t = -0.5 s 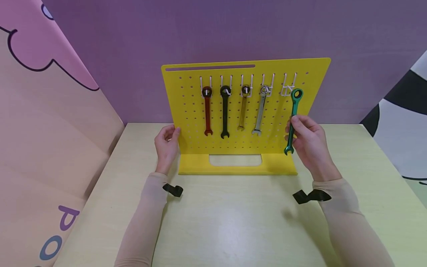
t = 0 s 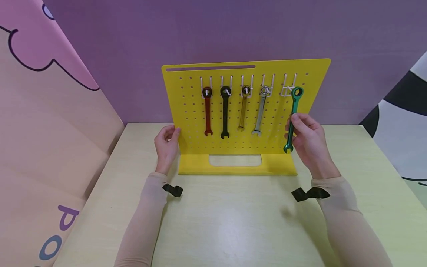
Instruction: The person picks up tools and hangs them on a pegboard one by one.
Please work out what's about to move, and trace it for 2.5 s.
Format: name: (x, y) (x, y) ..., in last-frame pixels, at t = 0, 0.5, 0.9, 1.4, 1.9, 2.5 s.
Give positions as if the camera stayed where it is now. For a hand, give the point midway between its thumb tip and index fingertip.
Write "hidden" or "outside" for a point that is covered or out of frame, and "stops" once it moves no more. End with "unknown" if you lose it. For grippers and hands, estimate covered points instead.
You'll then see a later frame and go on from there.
green combination wrench: (293, 120) (292, 118) (290, 119) (289, 118) (286, 115) (282, 114)
right hand: (297, 117) (295, 115) (295, 116) (293, 115) (289, 112) (287, 111)

